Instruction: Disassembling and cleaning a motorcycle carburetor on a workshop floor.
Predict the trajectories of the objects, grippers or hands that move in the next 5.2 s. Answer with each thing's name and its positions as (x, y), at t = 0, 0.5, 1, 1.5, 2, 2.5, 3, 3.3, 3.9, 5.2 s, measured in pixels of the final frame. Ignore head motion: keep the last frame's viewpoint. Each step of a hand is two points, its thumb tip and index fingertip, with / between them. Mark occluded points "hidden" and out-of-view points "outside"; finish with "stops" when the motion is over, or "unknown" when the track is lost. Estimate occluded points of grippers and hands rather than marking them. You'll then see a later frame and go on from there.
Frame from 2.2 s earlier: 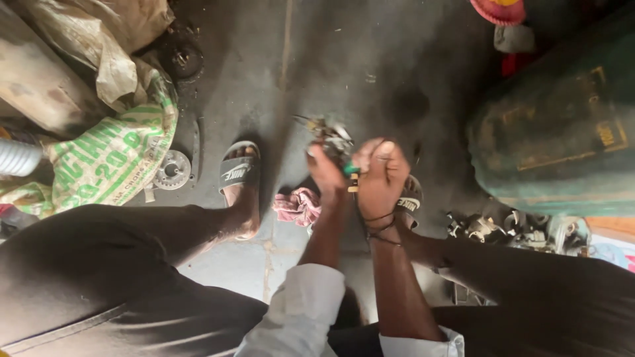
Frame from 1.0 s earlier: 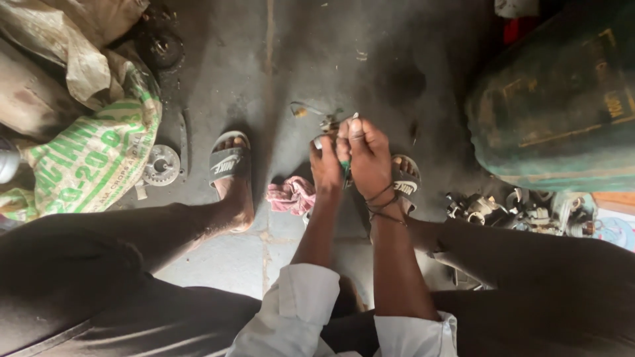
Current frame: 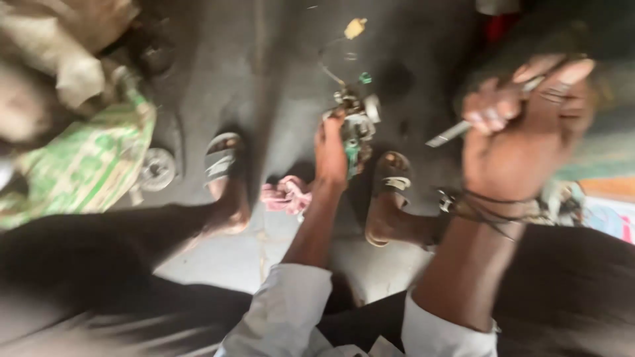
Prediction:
metal carburetor body: (357, 117) (352, 111) (344, 88) (346, 90) (351, 88) (350, 89) (354, 92) (358, 92) (356, 93) (321, 79)
green screwdriver handle: (351, 157) (350, 151) (353, 141) (355, 143) (363, 145) (362, 143) (363, 148) (366, 149) (364, 148) (337, 127)
steel screwdriver shaft: (476, 119) (429, 117) (437, 120) (461, 67) (420, 80) (403, 101) (398, 112) (401, 115) (402, 119) hidden
left hand: (332, 117)/(348, 122) (330, 110)/(353, 118) (333, 95)/(333, 84) (336, 99)/(333, 91) (350, 99)/(333, 86) (349, 98)/(331, 87) (352, 101)/(337, 91) (358, 101)/(340, 89) (357, 102)/(341, 89) (304, 90)/(312, 89)
right hand: (575, 71)/(525, 92) (426, 94)/(434, 51) (447, 99)/(444, 72) (410, 103)/(397, 109) (371, 118)/(376, 109) (391, 102)/(394, 95) (400, 102)/(396, 111) (397, 107)/(405, 105) (398, 110)/(402, 110) (350, 141)/(341, 115)

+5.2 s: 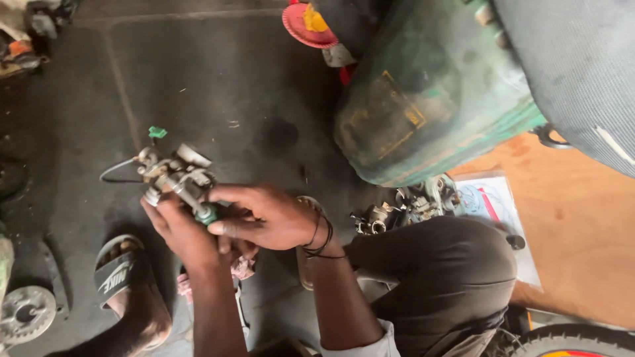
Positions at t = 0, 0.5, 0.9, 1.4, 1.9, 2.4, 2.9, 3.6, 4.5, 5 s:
metal carburetor body: (177, 175) (160, 200) (179, 192) (174, 192) (178, 191) (170, 193) (175, 198) (168, 194) (199, 195) (197, 199)
green screwdriver handle: (206, 214) (259, 148) (329, 151) (332, 160) (333, 162) (324, 176) (328, 179) (323, 174) (356, 162) (361, 178)
steel screwdriver shaft: hidden (288, 220) (231, 190) (231, 191) (231, 188) (221, 192) (208, 201) (222, 197) (270, 219) (255, 195)
small brass jet: hidden hidden (197, 198) (198, 198) (202, 196) (198, 192) (200, 198) (199, 198) (224, 201) (215, 199)
left hand: (161, 192)/(172, 186) (137, 214)/(173, 191) (152, 208)/(191, 180) (153, 214)/(196, 177) (157, 211)/(194, 178) (155, 212)/(188, 180) (158, 215)/(190, 186) (157, 212)/(187, 185) (163, 201)/(197, 174) (159, 207)/(197, 174)
right hand: (218, 228)/(204, 205) (292, 192)/(278, 186) (292, 175)/(297, 148) (278, 171)/(295, 158) (281, 166)/(300, 156) (258, 173)/(284, 172) (262, 175)/(283, 176) (269, 180)/(288, 174) (385, 181)/(353, 153) (427, 177)/(354, 185)

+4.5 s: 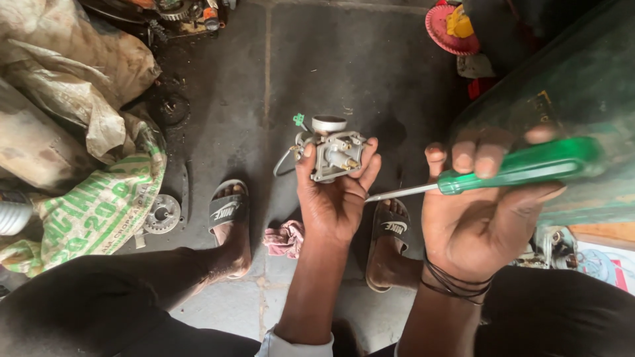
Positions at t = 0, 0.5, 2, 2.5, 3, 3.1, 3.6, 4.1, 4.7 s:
metal carburetor body: (332, 152) (329, 154) (336, 155) (341, 157) (346, 158) (346, 158) stops
green screwdriver handle: (526, 166) (516, 185) (534, 230) (536, 233) (553, 239) (560, 245) (573, 261) (577, 268) (581, 266)
steel screwdriver shaft: (402, 192) (389, 167) (386, 182) (391, 184) (403, 188) (406, 191) (410, 196) (415, 198) (417, 197)
small brass jet: (351, 164) (344, 160) (352, 166) (352, 169) (360, 173) (363, 175) stops
left hand: (305, 146)/(335, 132) (300, 150)/(335, 133) (307, 149)/(347, 133) (310, 150)/(348, 135) (317, 153)/(350, 138) (319, 155)/(352, 139) (317, 157)/(345, 136) stops
right hand: (557, 196)/(526, 155) (606, 210)/(510, 189) (634, 254)/(511, 233) (622, 258)/(512, 235) outside/(525, 244) outside/(531, 250) outside/(543, 259) outside/(544, 264) outside/(545, 263)

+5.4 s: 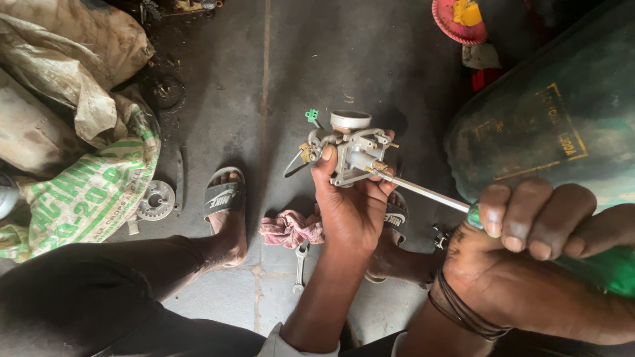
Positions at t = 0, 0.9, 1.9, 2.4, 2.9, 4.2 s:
metal carburetor body: (355, 152) (377, 164) (392, 166) (340, 141) (334, 137) (334, 134)
green screwdriver handle: (600, 270) (600, 301) (576, 270) (452, 176) (423, 172) (423, 167)
steel screwdriver shaft: (424, 191) (443, 213) (432, 212) hidden hidden hidden
small brass jet: (371, 170) (389, 188) (402, 183) (359, 155) (367, 152) (369, 148)
left hand: (326, 149)/(356, 127) (341, 158)/(378, 143) (358, 156)/(398, 148) (308, 144)/(343, 116) (308, 148)/(342, 110) (314, 150)/(342, 117)
right hand: outside/(553, 264) outside/(587, 296) outside/(590, 260) (400, 176)/(419, 163) (368, 157)/(385, 155) (370, 154)/(383, 153)

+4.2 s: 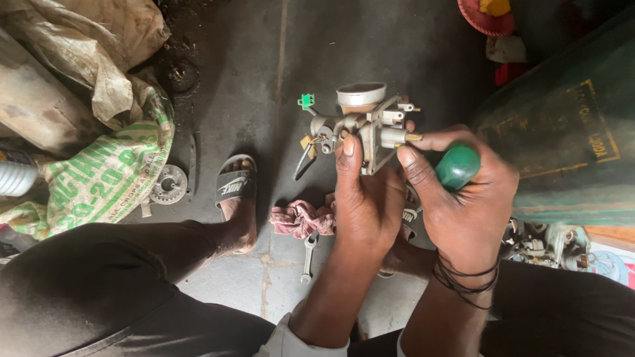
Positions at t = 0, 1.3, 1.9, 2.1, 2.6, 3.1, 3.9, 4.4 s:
green screwdriver handle: (457, 167) (458, 166) (460, 167) (459, 165) (460, 165) (458, 165) (430, 153) (421, 156)
small brass jet: (402, 145) (401, 146) (404, 145) (403, 146) (403, 146) (401, 144) (390, 134) (385, 139)
left hand: (345, 144)/(373, 113) (343, 144)/(371, 107) (347, 146)/(374, 111) (347, 146)/(376, 111) (347, 147)/(372, 108) (344, 142)/(373, 108) (334, 136)/(363, 111) (334, 138)/(363, 113)
right hand: (402, 151)/(415, 150) (403, 153)/(416, 151) (405, 152)/(417, 147) (404, 155)/(420, 147) (406, 153)/(418, 148) (404, 150)/(415, 147) (387, 145)/(401, 140) (385, 145)/(396, 143)

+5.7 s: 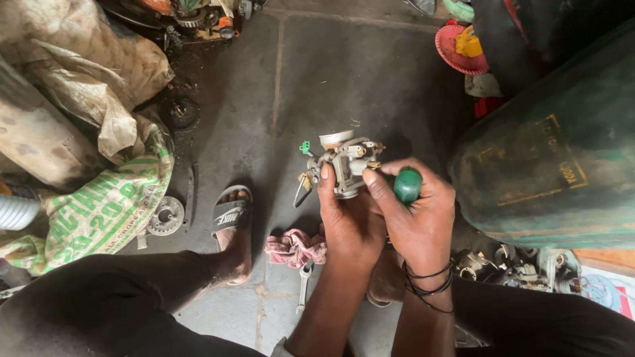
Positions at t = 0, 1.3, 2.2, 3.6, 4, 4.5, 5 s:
metal carburetor body: (345, 164) (347, 161) (346, 162) (342, 161) (341, 161) (336, 159) (318, 157)
green screwdriver handle: (408, 184) (410, 187) (415, 186) (414, 186) (416, 187) (428, 187) (426, 168)
small brass jet: (370, 170) (371, 170) (374, 171) (371, 170) (371, 172) (375, 170) (395, 151)
left hand: (322, 170)/(349, 148) (322, 170)/(349, 146) (325, 171)/(352, 147) (324, 171)/(354, 147) (323, 172)/(354, 146) (319, 168)/(343, 146) (297, 164)/(322, 144)
right hand: (367, 176)/(379, 174) (373, 176)/(381, 172) (378, 177)/(384, 171) (373, 179)/(383, 169) (375, 178)/(382, 166) (386, 174)/(393, 166) (403, 157)/(405, 154)

